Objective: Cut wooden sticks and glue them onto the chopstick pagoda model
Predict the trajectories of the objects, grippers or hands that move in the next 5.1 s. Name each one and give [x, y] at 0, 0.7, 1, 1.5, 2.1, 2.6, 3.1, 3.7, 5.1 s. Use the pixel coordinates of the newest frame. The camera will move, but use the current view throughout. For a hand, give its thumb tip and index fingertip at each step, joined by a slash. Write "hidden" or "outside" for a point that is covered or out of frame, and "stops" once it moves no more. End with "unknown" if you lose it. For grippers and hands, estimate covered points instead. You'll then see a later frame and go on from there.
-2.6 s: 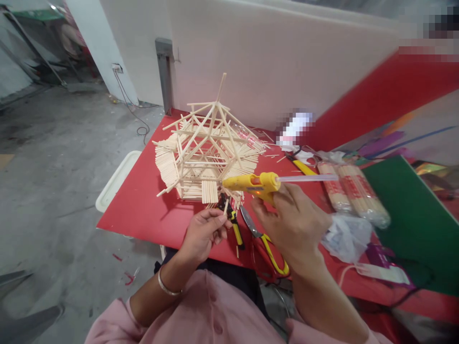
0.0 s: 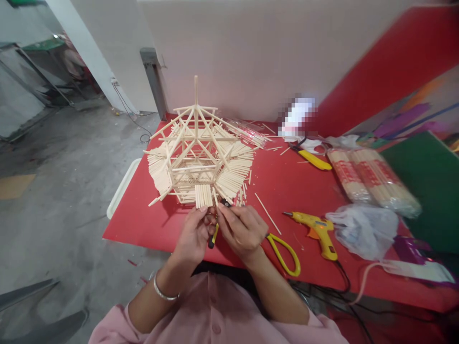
left hand: [207, 206]/[209, 208] [207, 209]/[211, 208] [207, 209]/[211, 208] [208, 209]/[211, 210] [208, 206]/[210, 208] [209, 205]/[210, 206] [208, 205]/[209, 204] [208, 204]/[209, 205] [218, 235]/[211, 232]
right hand: [221, 213]/[219, 204] [220, 211]/[217, 200] [220, 210]/[217, 200] [220, 210]/[219, 199] [219, 210]/[216, 202] [218, 212]/[216, 200] [217, 212]/[214, 199] [218, 211]/[215, 199] [260, 241]/[259, 229]

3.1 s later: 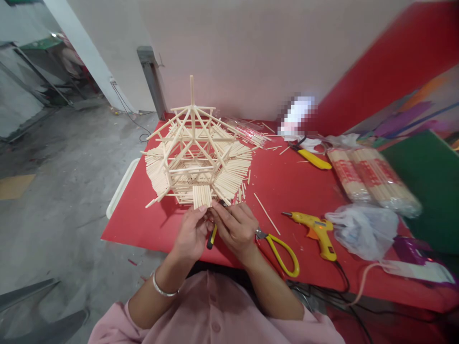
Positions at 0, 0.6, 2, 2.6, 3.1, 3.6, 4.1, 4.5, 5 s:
long wooden stick: hidden hidden hidden hidden [227, 233] [226, 243] [222, 224] [219, 217] [218, 215]
left hand: [206, 206]/[207, 205] [206, 206]/[207, 207] [217, 235]/[209, 232] [193, 226]/[192, 224] [229, 261]/[222, 262] [232, 250]/[231, 249] [224, 223]/[224, 226] [221, 217]/[223, 218] [219, 213]/[222, 215]
right hand: [215, 213]/[212, 201] [216, 213]/[213, 200] [258, 242]/[258, 230] [259, 255]/[255, 242] [226, 268]/[226, 272] [228, 277]/[223, 284] [224, 253]/[226, 269] [221, 245]/[225, 261] [221, 243]/[225, 259]

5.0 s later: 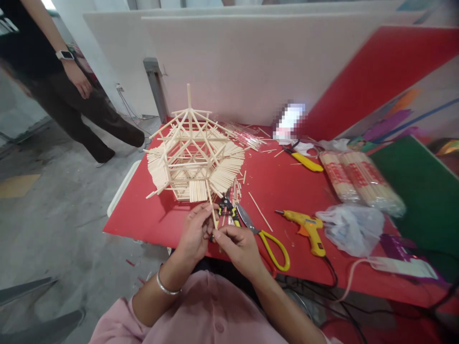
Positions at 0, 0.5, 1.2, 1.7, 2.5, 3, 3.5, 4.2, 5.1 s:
long wooden stick: [212, 207] [212, 208] [212, 210] [212, 212] [219, 230] [210, 233] [233, 231] [247, 220] [256, 237]
black and yellow cutting pliers: [228, 208] [228, 208] [228, 208] [228, 208] [228, 208] [227, 209] [285, 232] [275, 257] [259, 267]
left hand: [213, 205]/[216, 207] [212, 205]/[214, 208] [211, 203]/[214, 204] [211, 202]/[214, 205] [221, 226]/[222, 230] [213, 228]/[215, 232] [237, 226]/[235, 232] [251, 223]/[244, 228] [246, 239]/[244, 250]
right hand: [213, 232]/[218, 247] [213, 231]/[218, 248] [212, 230]/[216, 246] [213, 231]/[215, 246] [240, 238]/[241, 230] [238, 220]/[234, 209] [287, 234]/[268, 222] [293, 296]/[248, 245] [253, 314]/[246, 245]

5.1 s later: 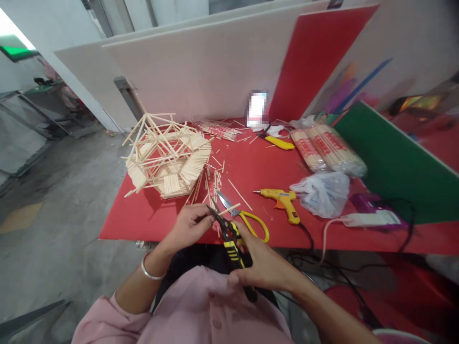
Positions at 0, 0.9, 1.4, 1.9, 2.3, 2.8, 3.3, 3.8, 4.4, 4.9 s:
long wooden stick: [222, 213] [223, 224] [213, 228] [212, 227] [203, 234] [200, 212] hidden hidden hidden hidden
black and yellow cutting pliers: [229, 239] [226, 252] [217, 255] [218, 253] [215, 252] [223, 224] [213, 197] stops
left hand: [214, 217]/[214, 226] [215, 225]/[210, 239] [202, 233]/[202, 245] [203, 231]/[200, 246] [208, 231]/[203, 247] [202, 211]/[207, 208] [204, 190]/[211, 180] [208, 190]/[215, 174] [212, 190]/[219, 179] [210, 195]/[213, 188]
right hand: [226, 279]/[222, 224] [216, 287]/[215, 234] [219, 292]/[208, 240] [221, 286]/[210, 242] [223, 275]/[210, 250] [218, 240]/[228, 214] [219, 202]/[219, 196] [219, 147]/[221, 140] [220, 151]/[221, 145] [214, 181]/[215, 186]

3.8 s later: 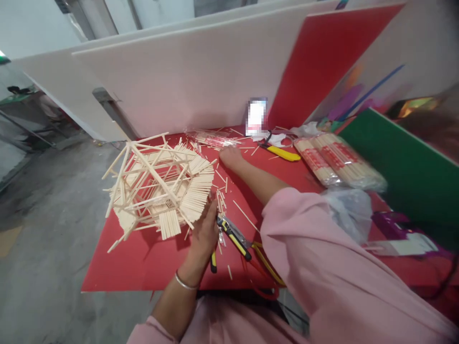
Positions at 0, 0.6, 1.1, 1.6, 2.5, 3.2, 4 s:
short cut wooden stick piece: hidden hidden [218, 219] [202, 265] [199, 270] [198, 263] [199, 262]
left hand: [212, 216]/[219, 199] [217, 217]/[224, 204] [219, 233]/[220, 222] [210, 273]/[216, 276] [206, 281]/[207, 260] [203, 265]/[208, 260] [208, 259]/[210, 267]
right hand: [218, 160]/[220, 153] [221, 165]/[221, 158] [222, 217]/[222, 218] [224, 281]/[214, 252] [246, 258]/[246, 242] [240, 250]/[242, 239] [243, 242]/[242, 233]

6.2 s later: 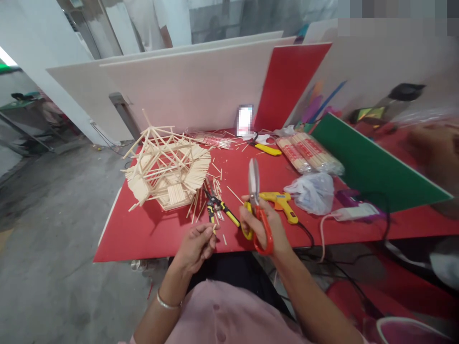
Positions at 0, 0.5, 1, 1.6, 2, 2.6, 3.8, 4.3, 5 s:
red and yellow handled scissors: [256, 204] [254, 204] [247, 212] [240, 216] [245, 220] [246, 222] [248, 220] [255, 214] [251, 247]
short cut wooden stick piece: [214, 227] [218, 228] [222, 228] [223, 231] [227, 233] [229, 236] [229, 234] [227, 233] [225, 225]
left hand: [214, 227]/[218, 229] [223, 229]/[216, 230] [225, 230]/[225, 227] [224, 231]/[223, 238] [228, 232]/[228, 241] [233, 238]/[235, 239] [232, 236]/[228, 246] [229, 235]/[225, 245] [226, 225]/[229, 228]
right hand: [237, 211]/[241, 199] [231, 217]/[238, 201] [233, 223]/[238, 208] [231, 226]/[234, 211] [231, 231]/[236, 215] [232, 232]/[236, 217] [233, 229]/[237, 214] [236, 229]/[239, 211] [240, 256]/[241, 232]

